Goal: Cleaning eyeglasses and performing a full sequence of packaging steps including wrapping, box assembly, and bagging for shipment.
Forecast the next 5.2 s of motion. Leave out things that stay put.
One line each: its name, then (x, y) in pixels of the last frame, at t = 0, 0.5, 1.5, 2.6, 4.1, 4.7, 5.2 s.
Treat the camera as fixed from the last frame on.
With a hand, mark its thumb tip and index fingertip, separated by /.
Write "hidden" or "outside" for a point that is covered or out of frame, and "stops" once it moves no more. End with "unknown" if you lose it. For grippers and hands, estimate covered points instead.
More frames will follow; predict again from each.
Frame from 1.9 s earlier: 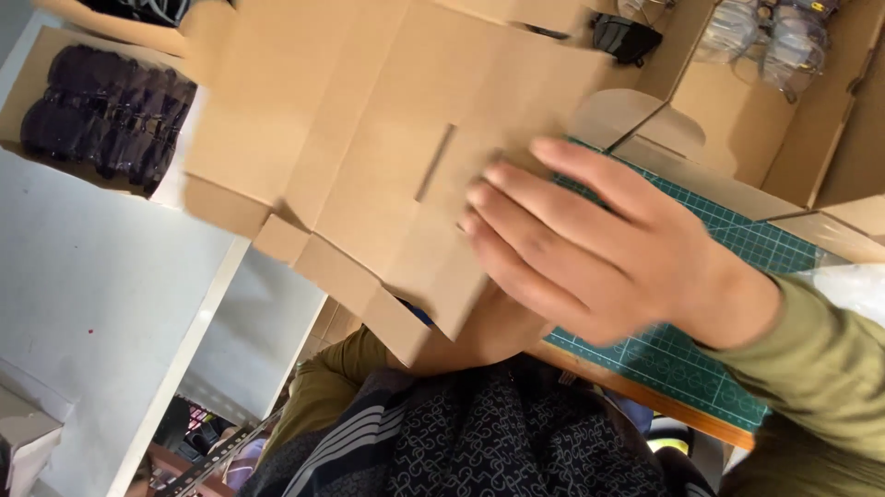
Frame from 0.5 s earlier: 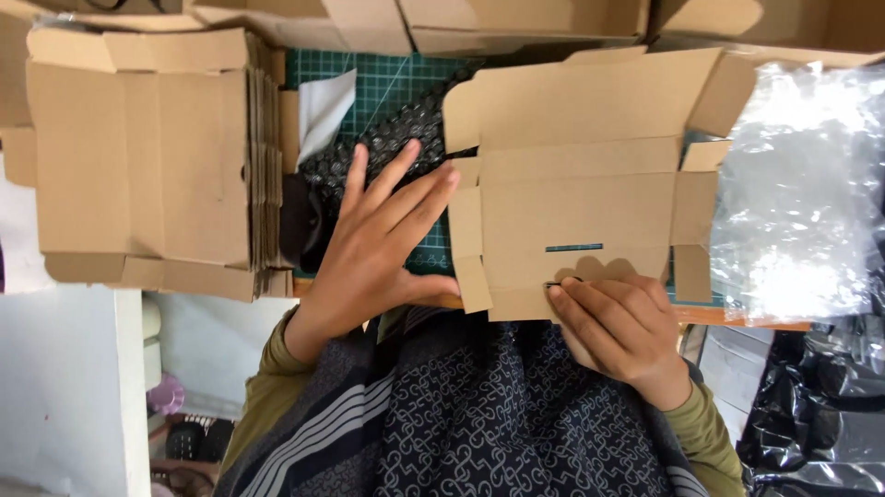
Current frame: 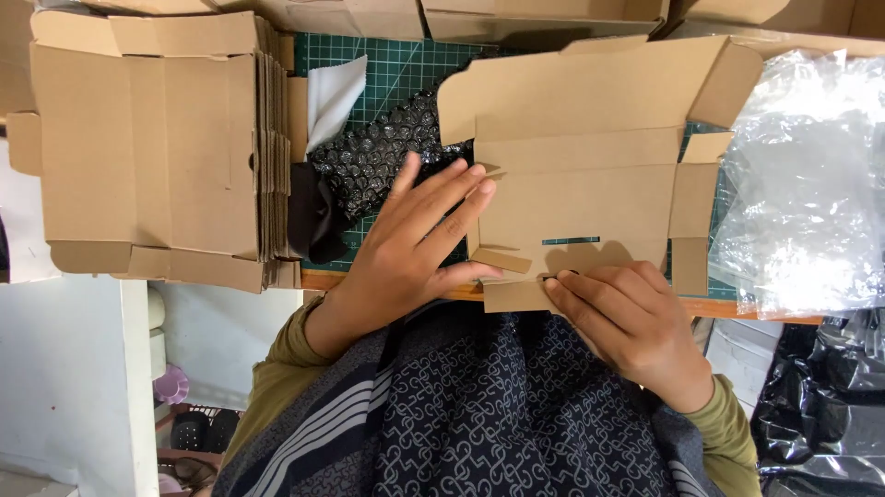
brown cardboard mailer box: (578, 179) (575, 179) (573, 199) (574, 198) (568, 195) (599, 166) (566, 237)
black bubble-wrapped bundle: (384, 149) (384, 149) (384, 149) (384, 149) (384, 149) (384, 149) (387, 167)
left hand: (506, 274)/(491, 189) (497, 254)/(479, 202) (495, 271)/(484, 214) (486, 268)/(488, 213) (501, 264)/(491, 257) (534, 281)/(532, 284) (524, 283)/(521, 285)
right hand: (557, 298)/(555, 285) (683, 330)/(702, 279) (733, 265)/(686, 212) (679, 280)/(668, 262) (616, 272)/(623, 278) (539, 275)/(524, 237) (438, 127)/(371, 108)

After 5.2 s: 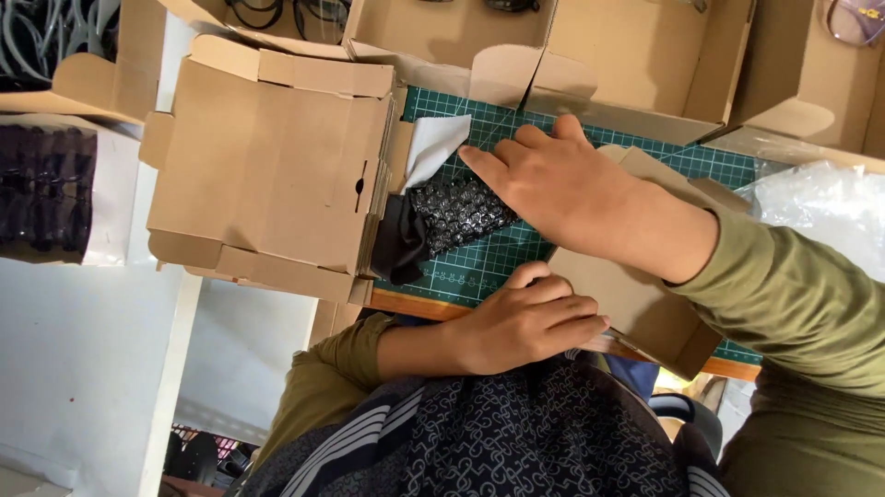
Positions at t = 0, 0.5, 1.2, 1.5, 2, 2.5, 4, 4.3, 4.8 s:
brown cardboard mailer box: (643, 283) (620, 276) (652, 227) (651, 238) (644, 256) (620, 261) (607, 301) stops
black bubble-wrapped bundle: (477, 204) (489, 175) (605, 274) (620, 290) (631, 300) (608, 302) (597, 302) (602, 310) (602, 310)
left hand: (599, 320)/(597, 321) (585, 311)/(602, 307) (594, 314)/(615, 309) (590, 319)/(602, 284) (597, 338)/(593, 280) (578, 335)/(574, 251) (504, 276)/(526, 258) (524, 276)/(532, 259) (523, 278)/(525, 253)
right hand: (527, 177)/(471, 153) (562, 138)/(535, 138) (625, 300)/(604, 253) (632, 296)/(614, 257) (751, 294)/(759, 275) (699, 292)/(689, 281) (685, 294)/(752, 294) (684, 313)/(730, 290) (711, 324)/(740, 297)

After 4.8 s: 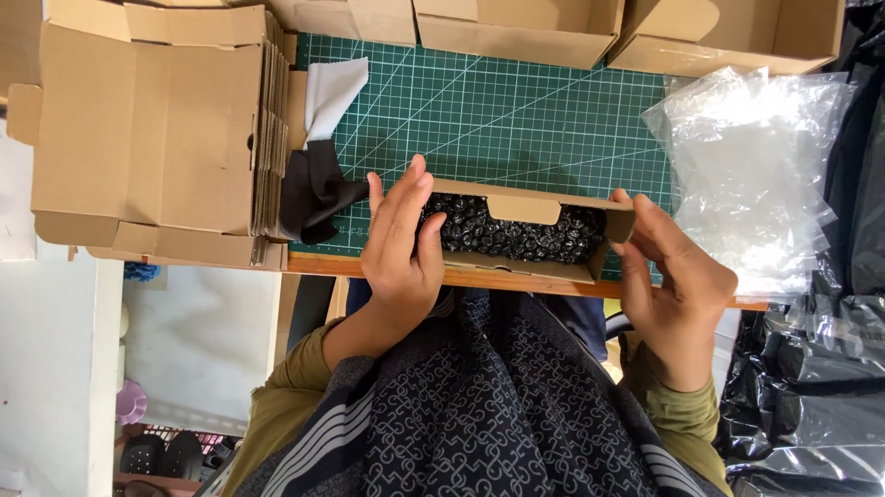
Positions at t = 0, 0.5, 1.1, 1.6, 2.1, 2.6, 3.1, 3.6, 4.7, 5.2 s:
brown cardboard mailer box: (523, 228) (517, 226) (524, 226) (525, 222) (526, 221) (536, 230) (653, 290) (755, 331) (876, 393) (720, 377)
black plastic mailer bag: hidden hidden hidden hidden hidden outside outside outside outside (873, 175)
left hand: (432, 210)/(427, 181) (493, 280)/(443, 241) (526, 276)/(508, 234) (512, 266)/(518, 253) (521, 254)/(547, 224) (538, 266)/(559, 255) (637, 330)/(656, 327) (806, 365)/(878, 373) outside outside/(823, 345)
right hand: (629, 239)/(646, 202) (593, 288)/(605, 255) (522, 261)/(530, 259) (517, 262)/(519, 260) (524, 264)/(529, 261) (583, 245)/(604, 198) (647, 335)/(719, 267) (754, 392)/(751, 330) (833, 438)/(845, 390) (735, 448)/(710, 401)

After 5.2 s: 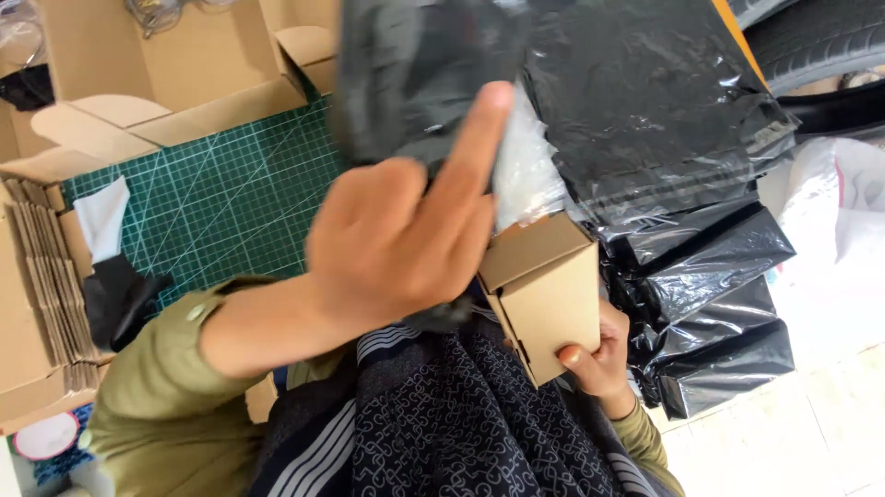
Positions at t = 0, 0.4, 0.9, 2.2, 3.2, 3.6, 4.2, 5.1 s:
brown cardboard mailer box: (545, 297) (485, 321) (472, 308) hidden hidden hidden hidden hidden
black plastic mailer bag: (422, 104) (275, 166) (311, 172) (353, 193) (343, 200) (347, 212) (324, 210) (312, 225)
left hand: (443, 167)/(430, 241) (326, 260)/(326, 299) (338, 286)/(395, 238) (428, 283)/(362, 198) (309, 269)/(337, 214) (318, 257)/(302, 232) (312, 339)/(262, 250) (252, 293)/(161, 240)
right hand: (568, 352)/(557, 321) (531, 359)/(508, 291) (500, 320)/(497, 274) (450, 230)/(451, 245) (419, 210)/(399, 185) (433, 195)/(442, 136) (351, 299)/(311, 263) (348, 241)/(339, 210)

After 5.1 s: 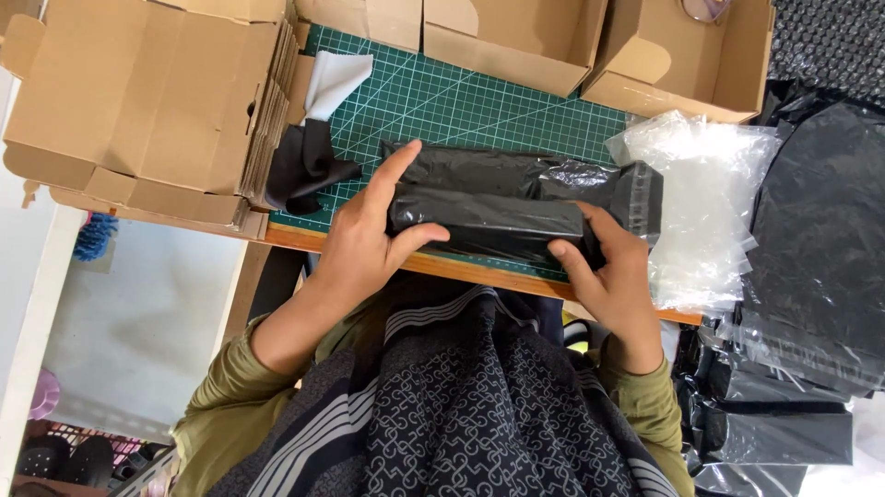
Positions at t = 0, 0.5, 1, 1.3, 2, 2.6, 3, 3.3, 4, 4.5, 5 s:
black plastic mailer bag: (512, 204) (504, 219) (503, 220) (518, 217) (504, 226) (578, 221) (601, 221) (598, 217) (724, 267) outside outside
black cleaning cloth: (307, 167) (307, 167) (393, 134) (343, 120) (466, 152) (466, 152) (466, 152) (467, 175) (374, 122) (343, 115) (343, 115)
left hand: (452, 238)/(416, 146) (445, 190)/(405, 131) (476, 270)/(486, 171) (468, 262)/(482, 170) (468, 276)/(479, 181) (519, 263)/(541, 196) (518, 280)/(540, 194) (451, 193)/(461, 181) (473, 190)/(483, 167) (658, 397)/(685, 411) (664, 436)/(748, 479)
right hand: (550, 242)/(556, 210) (545, 233)/(565, 229) (554, 225)/(569, 214) (620, 185)/(642, 169) (589, 248)/(580, 196) (611, 278)/(709, 221) (606, 234)/(734, 211) (620, 230)/(732, 199) (757, 287)/(861, 274) outside (797, 489)/outside

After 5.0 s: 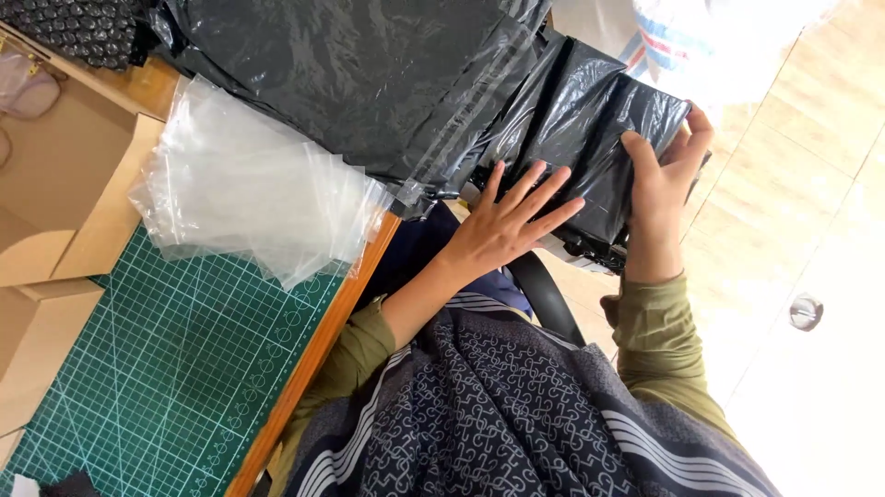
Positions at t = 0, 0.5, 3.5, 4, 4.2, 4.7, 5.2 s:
black plastic mailer bag: (629, 159) (609, 163) hidden hidden hidden hidden hidden
clear eyeglasses with gold trim: hidden hidden outside outside outside (42, 450) outside
left hand: (540, 232)/(581, 204) (502, 195)/(566, 200) outside/(56, 452) outside/(47, 490) outside (37, 479)/(14, 484) outside
right hand: (628, 133)/(684, 107) (642, 130)/(642, 103) outside outside outside outside (47, 437)/outside

